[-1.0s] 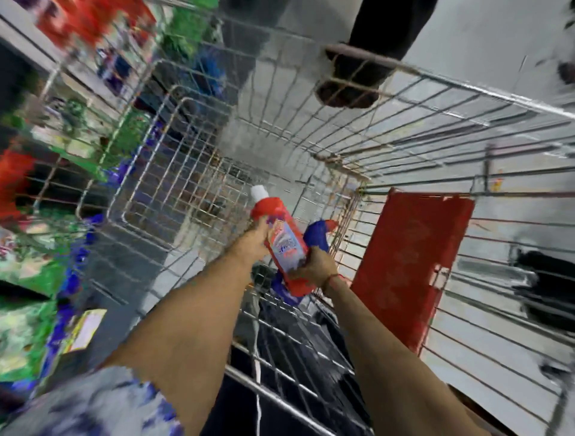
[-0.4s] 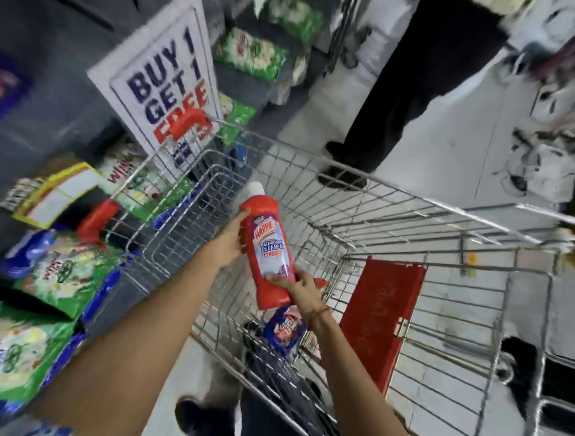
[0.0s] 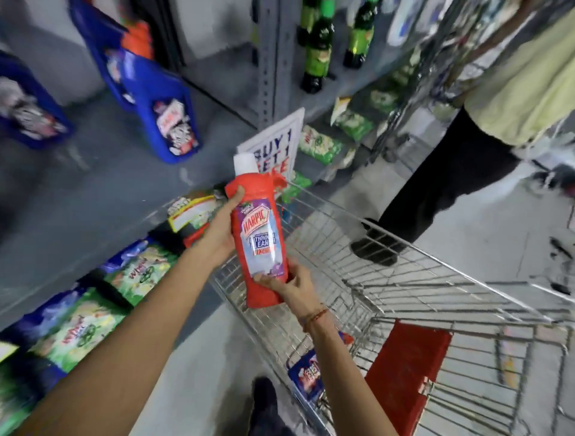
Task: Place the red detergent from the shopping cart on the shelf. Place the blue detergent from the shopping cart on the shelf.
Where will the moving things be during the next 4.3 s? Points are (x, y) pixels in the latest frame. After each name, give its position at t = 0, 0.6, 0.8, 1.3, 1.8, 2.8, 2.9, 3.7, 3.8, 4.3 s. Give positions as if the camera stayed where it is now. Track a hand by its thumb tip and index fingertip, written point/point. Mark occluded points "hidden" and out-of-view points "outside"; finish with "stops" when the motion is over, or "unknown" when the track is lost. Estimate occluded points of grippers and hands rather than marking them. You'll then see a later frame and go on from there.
red Harpic detergent bottle: (259, 234) outside outside outside outside stops
blue Harpic detergent bottle: (311, 370) hidden hidden hidden hidden (321, 359) (321, 359) (323, 332) (322, 319) (279, 256)
left hand: (246, 190)/(267, 204) outside unknown
right hand: (256, 283)/(263, 264) outside outside outside outside (321, 376)/(320, 371) (315, 380)/(313, 381) (310, 349)/(318, 346) (309, 340)/(318, 334) (274, 294)/(280, 272)

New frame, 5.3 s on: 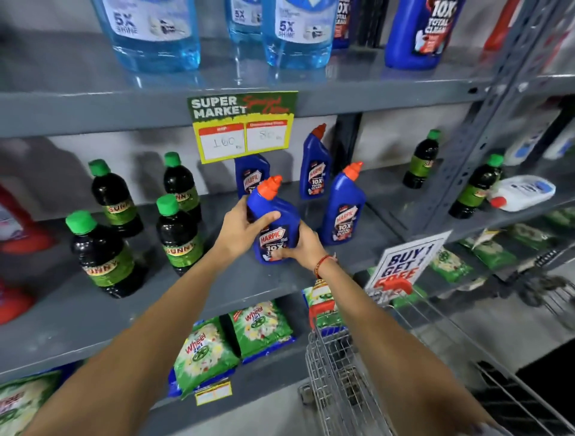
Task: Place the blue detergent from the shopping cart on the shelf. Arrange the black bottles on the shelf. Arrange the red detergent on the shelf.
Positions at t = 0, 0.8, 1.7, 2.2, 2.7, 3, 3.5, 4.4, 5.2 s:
red Harpic detergent bottle: (7, 301) (7, 301) (7, 301) (7, 301) (7, 301) (7, 301) (7, 301) outside outside
left hand: (276, 213)/(264, 200) (277, 263)/(261, 243) (277, 258)/(264, 245) (196, 289)/(191, 281) (139, 289)/(107, 274) (133, 286)/(105, 273) (80, 303)/(62, 296) outside outside
right hand: (271, 256)/(281, 223) (321, 248)/(356, 231) (318, 240)/(353, 223) (268, 283)/(280, 266) (172, 279)/(203, 247) (174, 277)/(202, 249) (146, 290)/(165, 269) outside outside

